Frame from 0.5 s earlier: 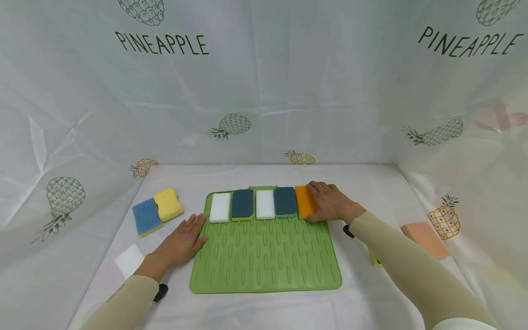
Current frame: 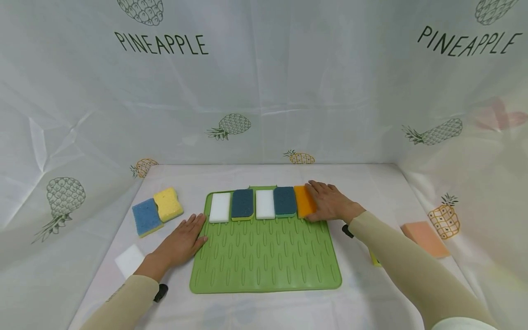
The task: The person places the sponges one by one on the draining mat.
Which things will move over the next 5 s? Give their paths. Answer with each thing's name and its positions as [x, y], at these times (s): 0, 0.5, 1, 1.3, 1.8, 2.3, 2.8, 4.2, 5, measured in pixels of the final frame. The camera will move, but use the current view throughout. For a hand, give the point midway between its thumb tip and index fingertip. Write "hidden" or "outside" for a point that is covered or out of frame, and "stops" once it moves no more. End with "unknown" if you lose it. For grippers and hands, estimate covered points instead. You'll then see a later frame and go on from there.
dark green and yellow sponge: [375, 260] [375, 260] [375, 260] [375, 260] [388, 250] [385, 247] [335, 226] [217, 252] [213, 253]
right hand: [308, 201] [325, 200] [368, 226] [390, 244] [396, 248] [391, 249] [344, 229] [222, 256] [218, 258]

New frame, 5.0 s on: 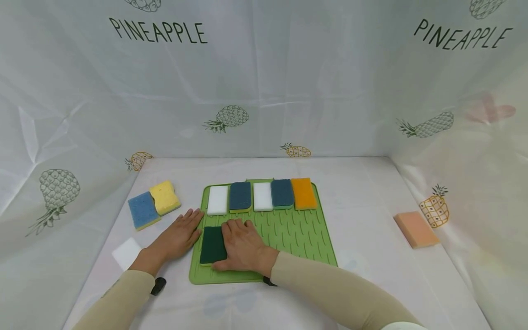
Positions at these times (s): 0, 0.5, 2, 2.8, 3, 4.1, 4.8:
peach pink sponge: [416, 229] [416, 229] hidden [417, 230] [419, 231] [411, 213] [361, 197]
right hand: [217, 250] [216, 248] [379, 210] [429, 224] [428, 227] [423, 220] [374, 201]

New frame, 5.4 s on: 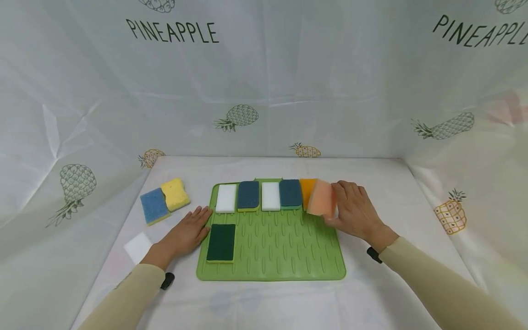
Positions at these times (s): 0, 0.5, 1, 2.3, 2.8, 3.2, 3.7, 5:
peach pink sponge: [322, 199] [286, 214] [255, 237] [251, 242] stops
right hand: [333, 202] [294, 217] [261, 238] [273, 228] [336, 215] [337, 222] stops

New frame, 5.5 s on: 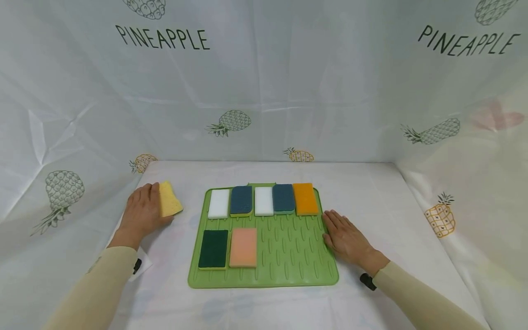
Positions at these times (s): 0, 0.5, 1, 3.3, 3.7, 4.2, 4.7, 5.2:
wavy yellow sponge: [169, 199] [178, 191] [201, 191] [270, 246] stops
left hand: [160, 202] [169, 194] [194, 193] [270, 248] [269, 248] [269, 246] [235, 216] [154, 209]

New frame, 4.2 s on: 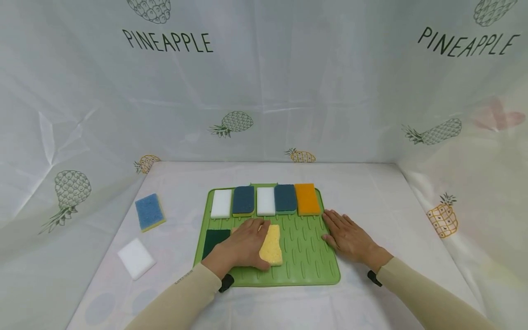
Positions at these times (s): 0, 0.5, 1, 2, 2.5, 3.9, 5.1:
light blue and yellow sponge: [149, 212] [149, 212] [149, 212] [150, 209] [151, 210] [235, 196] [299, 244]
left hand: [272, 246] [238, 216] [159, 209] [142, 211] [140, 214] [230, 200] [299, 246]

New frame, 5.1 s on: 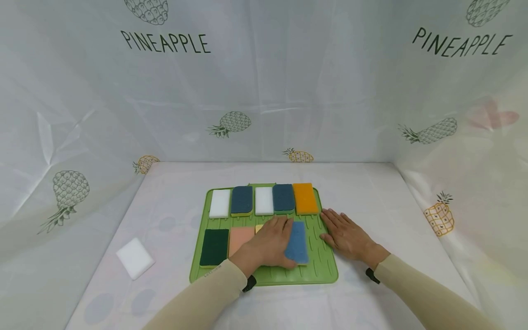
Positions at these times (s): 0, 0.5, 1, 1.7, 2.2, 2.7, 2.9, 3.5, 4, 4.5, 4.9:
white foam sponge: [134, 258] [134, 258] [134, 258] [134, 258] [134, 258] [134, 258] [139, 254] [129, 250] [129, 245] [141, 225] [155, 211]
left hand: [297, 245] [292, 246] [292, 246] [282, 227] [205, 224] [149, 256] [135, 261] [118, 260] [118, 253] [129, 233] [144, 217]

